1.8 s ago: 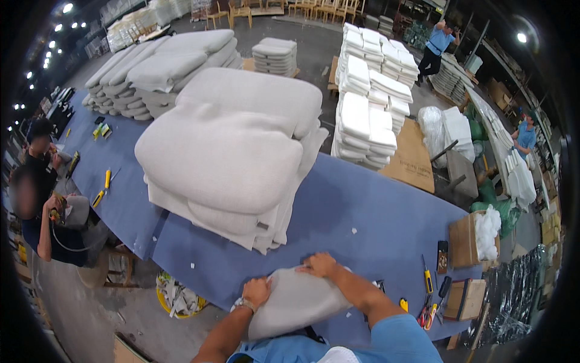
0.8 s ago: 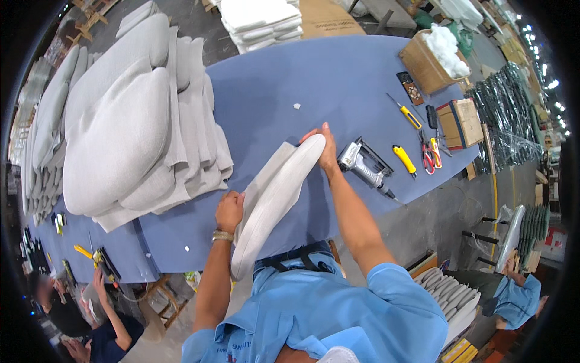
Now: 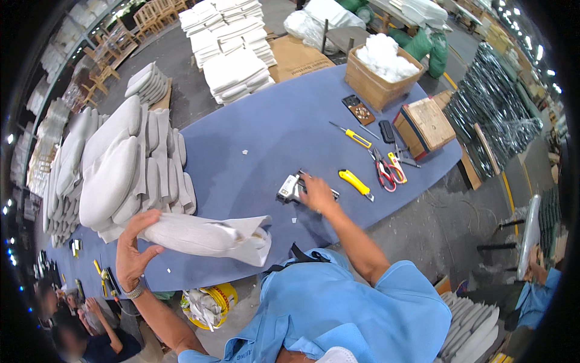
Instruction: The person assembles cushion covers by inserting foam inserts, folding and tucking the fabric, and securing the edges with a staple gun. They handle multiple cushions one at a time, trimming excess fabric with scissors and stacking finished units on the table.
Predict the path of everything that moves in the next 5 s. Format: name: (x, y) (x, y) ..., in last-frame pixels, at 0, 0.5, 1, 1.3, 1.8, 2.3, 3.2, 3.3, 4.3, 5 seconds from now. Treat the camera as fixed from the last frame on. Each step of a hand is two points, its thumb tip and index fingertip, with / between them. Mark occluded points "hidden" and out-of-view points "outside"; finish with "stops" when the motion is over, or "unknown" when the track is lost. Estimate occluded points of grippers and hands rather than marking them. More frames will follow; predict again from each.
gray fabric-covered cushion: (204, 236) (203, 217) (217, 192) (266, 205) (272, 200) (278, 199) (263, 196) (264, 194) (262, 179) (270, 172)
silver pneumatic staple gun: (302, 189) (316, 181) (316, 181) (316, 181) (316, 181) (316, 181) (316, 181) (316, 181) (316, 181) (328, 176)
left hand: (166, 251)/(154, 216) (149, 200)/(148, 182) (232, 195)/(234, 188) (250, 187)/(261, 190) (245, 145)/(251, 146) (248, 145)/(259, 149) (250, 165)/(260, 162) (247, 164)/(259, 160) (265, 138)/(271, 129) (275, 148)/(273, 130)
right hand: (299, 192)/(301, 176) (273, 199)/(268, 175) (224, 159)/(220, 155) (270, 166)/(268, 165) (262, 147)/(258, 134) (258, 138)/(260, 138) (265, 151)/(265, 159) (267, 149)/(268, 157) (272, 145)/(275, 154) (320, 182)/(323, 178)

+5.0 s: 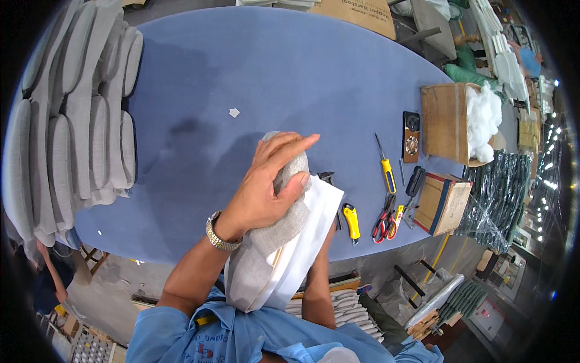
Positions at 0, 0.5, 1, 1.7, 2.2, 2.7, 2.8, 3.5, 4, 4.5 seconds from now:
gray fabric-covered cushion: (275, 236) (274, 231) (274, 231) (267, 218) (260, 211) (248, 223) (228, 229) (215, 336) (236, 343) (234, 309)
silver pneumatic staple gun: (332, 200) (379, 207) (352, 221) (345, 199) (339, 204) (332, 207) (338, 212) (289, 272) stops
left hand: (299, 180)/(312, 139) (302, 191)/(314, 139) (304, 193)/(321, 135) (314, 130)/(306, 156) (311, 125)/(298, 153) (286, 76)/(288, 124) (277, 35)/(281, 114) (219, 351)/(121, 287) (236, 356)/(178, 356) (245, 348)/(169, 348)
right hand: (318, 203)/(323, 193) (353, 218)/(376, 175) (351, 241)/(336, 175) (341, 222)/(314, 155) (326, 221)/(302, 149) (312, 218)/(329, 166) (317, 214)/(341, 177) (403, 308)/(453, 222) outside/(121, 267) (221, 201)/(165, 173)

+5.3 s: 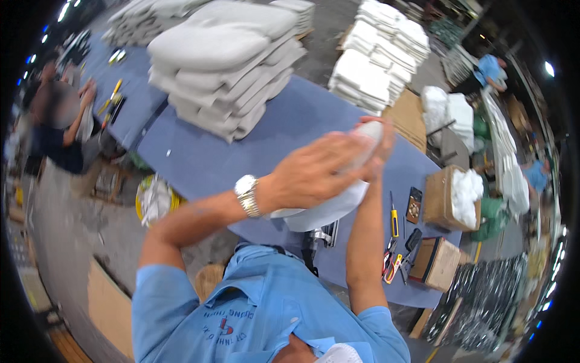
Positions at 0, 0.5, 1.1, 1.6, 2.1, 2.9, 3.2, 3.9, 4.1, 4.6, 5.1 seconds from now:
gray fabric-covered cushion: (335, 186) (334, 178) (333, 195) (312, 182) (269, 133) (245, 169) (237, 204) (255, 192) (270, 201) (277, 191) (265, 198)
left hand: (345, 182)/(367, 153) (361, 211)/(380, 206) (350, 249)/(366, 242) (295, 176)/(324, 149) (239, 78)/(269, 80) (180, 121)/(199, 121) (165, 189)/(176, 193) (217, 232)/(207, 214) (230, 246)/(223, 218) (258, 217)/(251, 181) (297, 155)/(287, 131)
right hand: (388, 120)/(365, 121) (406, 143)/(384, 133) (413, 161)/(386, 151) (378, 131)/(354, 120) (302, 161)/(314, 152) (312, 207)/(307, 198) (297, 215)/(298, 204) (293, 180)/(294, 183) (303, 185)/(303, 188) (306, 165)/(295, 176) (300, 168)/(291, 183)

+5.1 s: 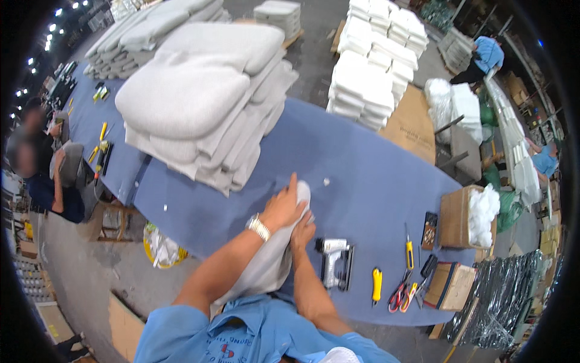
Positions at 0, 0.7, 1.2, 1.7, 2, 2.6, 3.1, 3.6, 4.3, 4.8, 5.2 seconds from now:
gray fabric-covered cushion: (274, 250) (272, 241) (299, 220) (290, 230) (290, 226) (263, 231) (277, 237) (278, 247) (253, 247) (288, 280) (288, 289)
left hand: (303, 206)/(289, 177) (244, 288)/(229, 265) (277, 262)/(264, 228) (324, 185)/(313, 155) (321, 182)/(309, 147) (246, 269)/(225, 228) (246, 257)/(234, 220) (231, 238)/(251, 202) (253, 167)/(251, 106) (306, 246)/(307, 230) (307, 263)/(317, 247)
right hand: (308, 210)/(300, 223) (311, 203)/(305, 208) (317, 210)/(315, 211) (314, 216)/(312, 218) (321, 205)/(315, 203) (281, 244)/(277, 237) (284, 244)/(280, 233) (287, 267)/(285, 236) (325, 187)/(305, 202) (331, 257)/(324, 262) (325, 258)/(328, 252)

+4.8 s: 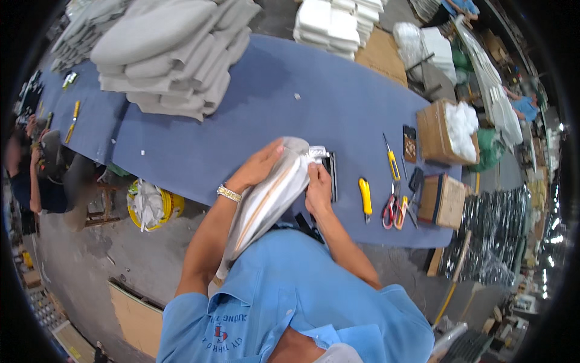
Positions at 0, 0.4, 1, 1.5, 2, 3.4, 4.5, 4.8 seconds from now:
gray fabric-covered cushion: (270, 195) (271, 199) (273, 198) (266, 189) (259, 188) (245, 186) (256, 194) (259, 189)
silver pneumatic staple gun: (324, 174) (324, 174) (324, 174) (324, 174) (324, 174) (324, 174) (326, 168) (337, 167)
left hand: (282, 150)/(282, 139) (287, 166)/(293, 147) (287, 167)/(293, 150) (290, 176)/(296, 142) (286, 173)/(293, 140) (295, 137)/(299, 134) (290, 170)/(289, 143) (290, 169)/(290, 141)
right hand: (311, 164)/(305, 172) (304, 160)/(307, 153) (303, 158)/(306, 158) (296, 153)/(302, 154) (298, 146)/(303, 155) (293, 147)/(292, 161) (300, 184)/(318, 164) (318, 178)/(332, 160)

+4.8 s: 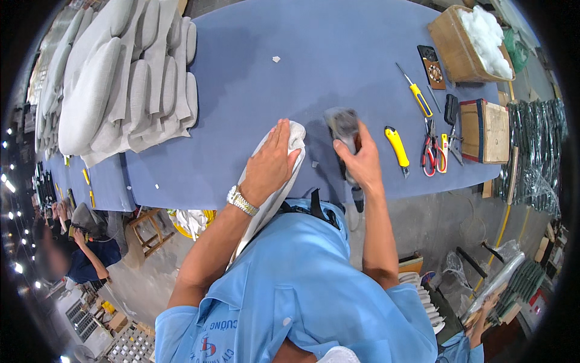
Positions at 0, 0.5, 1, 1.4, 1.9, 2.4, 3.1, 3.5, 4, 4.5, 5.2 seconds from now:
gray fabric-covered cushion: (269, 189) (267, 184) (262, 174) (258, 177) (260, 174) (259, 183) (262, 193) (197, 142) (200, 119) (234, 120) (192, 133)
silver pneumatic staple gun: (345, 145) (322, 163) (321, 164) (319, 167) (319, 169) (339, 172) (354, 163) stops
red-handled pliers: (429, 155) (429, 155) (429, 155) (429, 155) (429, 155) (429, 155) (429, 155) (429, 155) (425, 148) (413, 142) (411, 146)
left hand: (296, 152)/(284, 120) (287, 158)/(286, 120) (292, 165)/(291, 124) (288, 161)/(283, 124) (288, 163)/(287, 129) (300, 160)/(278, 130) (288, 113)/(280, 131) (100, 85)/(132, 105) (84, 103)/(130, 102) (165, 65)/(167, 37) (177, 93)/(166, 47)
right hand: (333, 149)/(344, 121) (319, 182)/(317, 148) (322, 180)/(315, 149) (318, 180)/(314, 146) (316, 187)/(312, 149) (338, 182)/(335, 151) (396, 157)/(405, 145) (427, 155)/(436, 144) (430, 153)/(435, 146) (410, 156)/(416, 154) (427, 160)/(437, 146)

